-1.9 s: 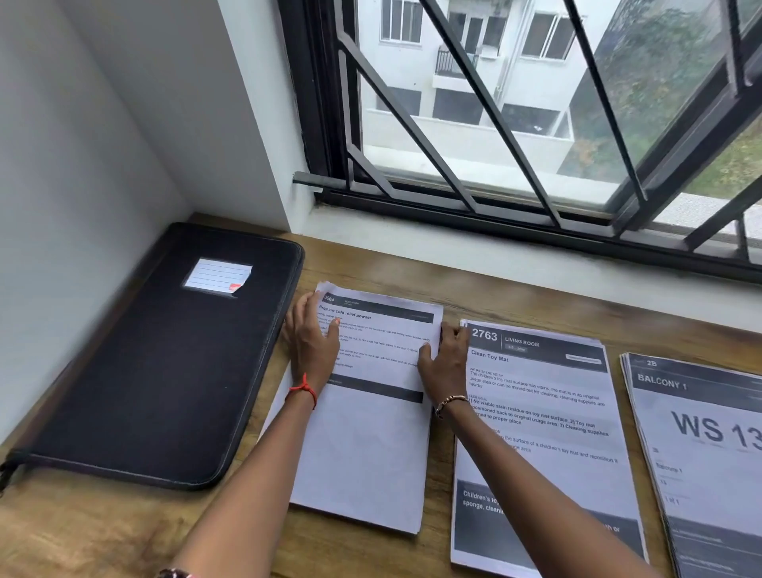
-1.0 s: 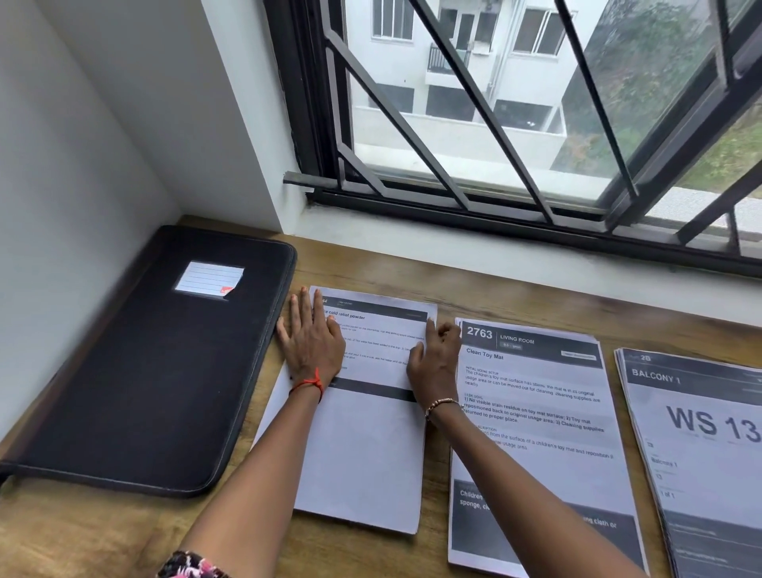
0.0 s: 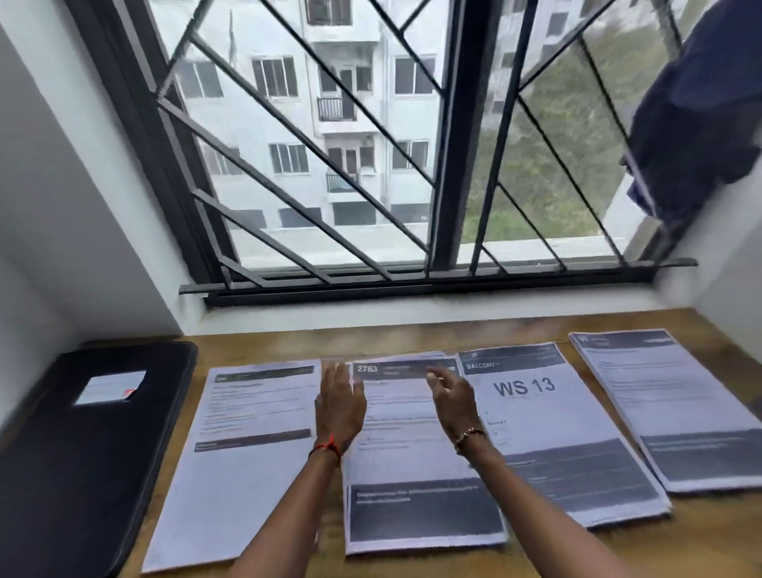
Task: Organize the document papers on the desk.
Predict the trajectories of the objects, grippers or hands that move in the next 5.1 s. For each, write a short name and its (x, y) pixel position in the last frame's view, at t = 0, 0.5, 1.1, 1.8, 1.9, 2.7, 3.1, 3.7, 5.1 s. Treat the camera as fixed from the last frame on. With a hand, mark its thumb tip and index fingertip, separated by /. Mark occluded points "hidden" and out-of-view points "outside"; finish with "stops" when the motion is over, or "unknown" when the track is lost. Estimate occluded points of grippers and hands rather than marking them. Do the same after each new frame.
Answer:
paper stack headed 2763: (414, 447) (396, 444) (394, 443) (395, 442) (395, 440) (397, 439) (400, 441) (411, 415) (411, 415)
left hand: (357, 374)/(342, 358) (347, 419)/(326, 406) (355, 422)/(332, 404) (449, 525)/(417, 471) (448, 520)/(417, 468) (418, 550)/(395, 478) (402, 540)/(375, 488) (446, 498)/(422, 444) (649, 394)/(642, 375)
right hand: (424, 374)/(422, 372) (447, 413)/(450, 405) (446, 408)/(443, 388) (404, 364)/(401, 344) (397, 362)/(400, 345) (363, 376)/(364, 351) (342, 386)/(347, 358) (409, 376)/(410, 351) (755, 395)/(761, 396)

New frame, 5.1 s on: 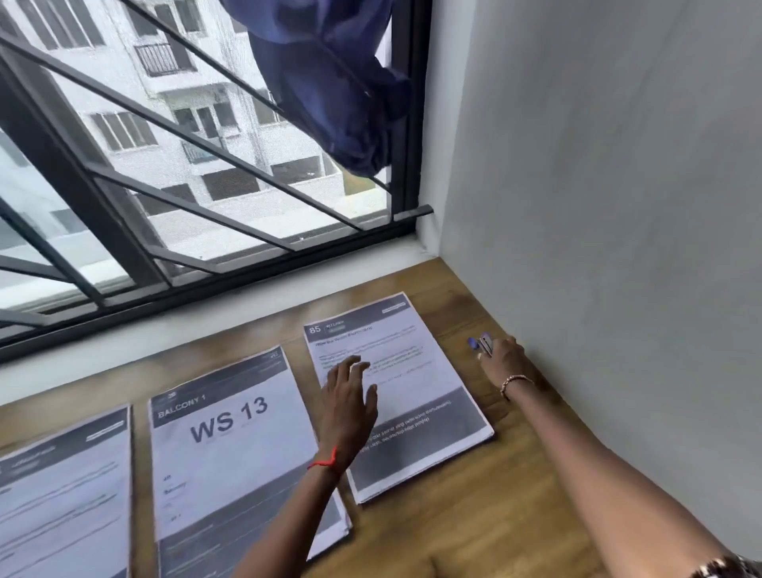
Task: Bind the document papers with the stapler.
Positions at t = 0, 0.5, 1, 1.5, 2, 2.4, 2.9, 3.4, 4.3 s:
small blue and silver stapler: (481, 346) (378, 288) (358, 319) (355, 331) (360, 325) (353, 303) (334, 311) (325, 318) (329, 323)
left hand: (371, 389)/(367, 367) (326, 350)/(321, 337) (315, 351)/(317, 353) (316, 337)/(321, 352) (325, 335)/(320, 328) (321, 341)/(314, 330) (319, 344)/(315, 329) (322, 330)/(318, 329) (336, 341)/(323, 328)
right hand: (481, 350)/(492, 347) (385, 281)/(391, 285) (349, 286)/(355, 304) (343, 301)/(357, 319) (354, 301)/(361, 316) (349, 302)/(346, 301) (336, 308)/(333, 306) (324, 320)/(324, 317) (325, 321)/(325, 320)

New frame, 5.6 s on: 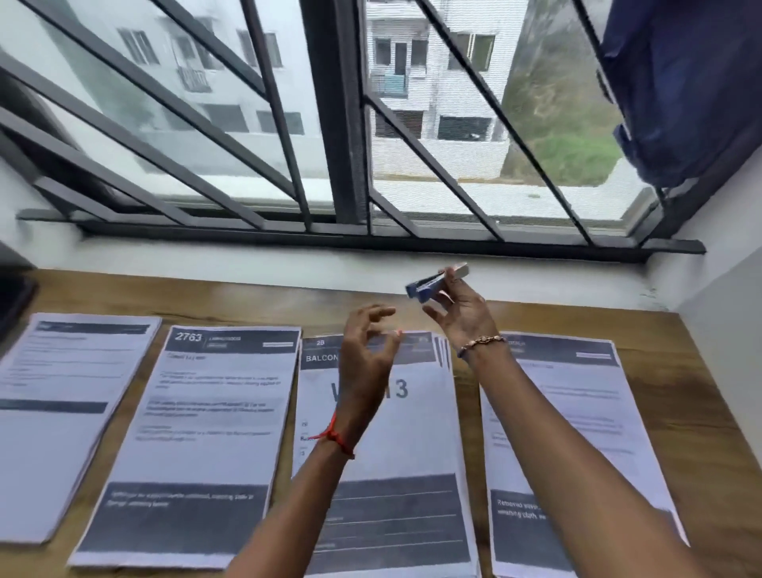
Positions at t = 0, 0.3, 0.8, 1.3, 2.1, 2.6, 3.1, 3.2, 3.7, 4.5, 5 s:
small blue and silver stapler: (435, 284) (453, 337) (460, 373) (459, 380) (454, 445) (469, 407) (385, 321) (377, 317) (372, 334) (374, 333) (368, 312)
left hand: (401, 328)/(399, 310) (328, 369)/(304, 366) (342, 373)/(324, 359) (331, 378)/(321, 372) (324, 430)/(315, 416) (321, 414)/(312, 400) (327, 364)/(322, 363) (330, 359)/(323, 355) (336, 353)/(330, 360) (333, 377)/(325, 349) (332, 373)/(324, 347)
right hand: (445, 268)/(439, 277) (457, 316)/(448, 331) (466, 341)/(460, 359) (461, 351)/(459, 365) (445, 416)/(442, 429) (457, 375)/(454, 395) (385, 306)/(378, 313) (378, 303)/(372, 308) (372, 319)/(369, 319) (374, 324)/(368, 316) (363, 307)/(364, 298)

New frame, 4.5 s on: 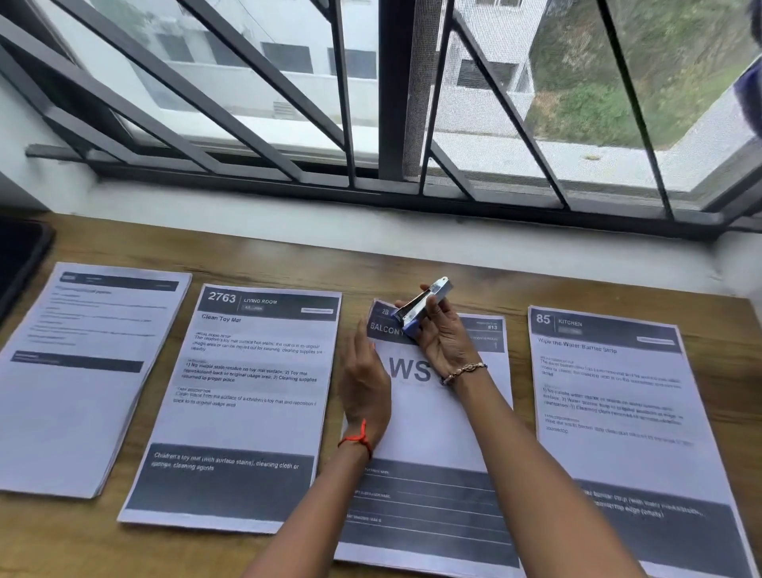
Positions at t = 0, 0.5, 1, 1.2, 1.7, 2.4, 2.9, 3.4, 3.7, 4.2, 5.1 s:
small blue and silver stapler: (421, 306) (414, 283) (393, 301) (384, 309) (383, 311) (382, 308) (393, 260) (270, 275) (238, 296) (245, 307) (225, 293)
paper stack headed 2763: (244, 399) (244, 399) (244, 399) (244, 399) (244, 399) (244, 399) (244, 399) (244, 399) (261, 400) stops
left hand: (370, 348)/(362, 319) (369, 344)/(361, 317) (368, 345)/(364, 316) (369, 345)/(365, 318) (381, 336)/(363, 321) (384, 335)/(367, 324) (397, 334)/(357, 307) (228, 315)/(205, 296) (196, 321)/(186, 313) (200, 322)/(207, 314) (190, 341)/(194, 307)
right hand: (426, 298)/(412, 286) (413, 278)/(408, 266) (388, 304)/(387, 297) (379, 311)/(381, 304) (379, 310)/(378, 305) (375, 307)/(378, 307) (391, 251)/(396, 251) (271, 262)/(271, 268) (238, 283)/(237, 292) (240, 293)/(242, 300) (213, 293)/(236, 282)

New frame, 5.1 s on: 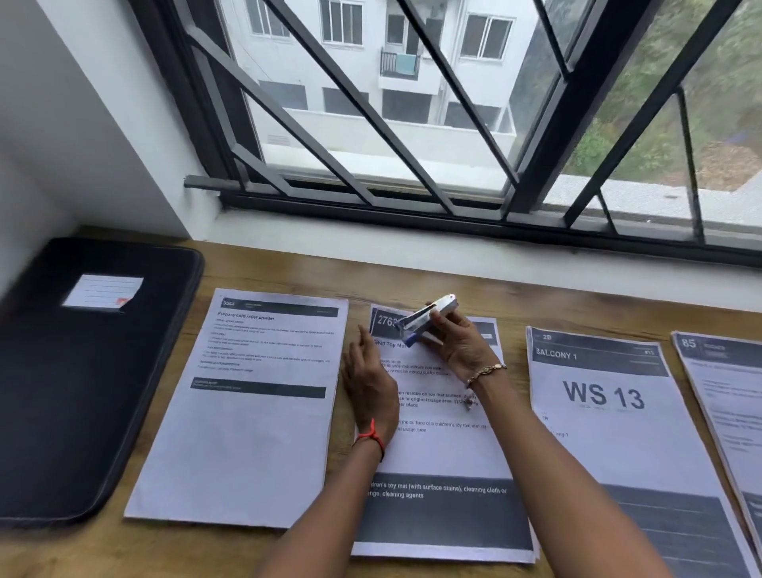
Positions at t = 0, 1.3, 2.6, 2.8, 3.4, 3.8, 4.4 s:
small blue and silver stapler: (426, 318) (382, 320) (452, 287) (461, 301) (380, 321) (332, 340) (273, 308)
left hand: (365, 366)/(360, 332) (387, 342)/(363, 327) (403, 348)/(358, 326) (400, 352)/(346, 322) (274, 373)/(251, 352) (223, 354)/(205, 337) (219, 327)/(209, 319)
right hand: (432, 317)/(422, 307) (379, 320)/(378, 315) (461, 267)/(456, 280) (470, 280)/(468, 296) (385, 295)/(385, 314) (326, 313)/(329, 330) (275, 287)/(269, 301)

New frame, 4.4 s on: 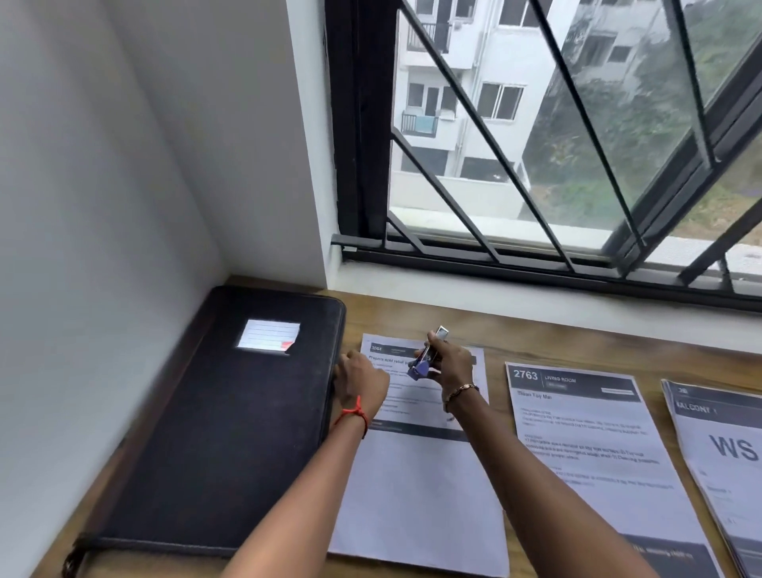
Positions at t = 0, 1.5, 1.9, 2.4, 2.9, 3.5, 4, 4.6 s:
small blue and silver stapler: (427, 354) (407, 314) (395, 316) (405, 310) (393, 323) (393, 326) (397, 323) (384, 339)
paper stack with thin dark stripes: (414, 447) (432, 447) stops
left hand: (372, 370)/(358, 362) (367, 367)/(364, 353) (368, 367)/(364, 353) (370, 368)/(363, 355) (368, 371)/(362, 356) (365, 378)/(367, 344) (365, 386)/(371, 339) (374, 364)/(354, 343)
right hand: (427, 335)/(424, 348) (413, 310)/(407, 304) (404, 310)/(395, 306) (412, 303)/(401, 303) (390, 317)/(387, 316) (392, 322)/(390, 319) (396, 319)/(393, 313) (378, 329)/(382, 334)

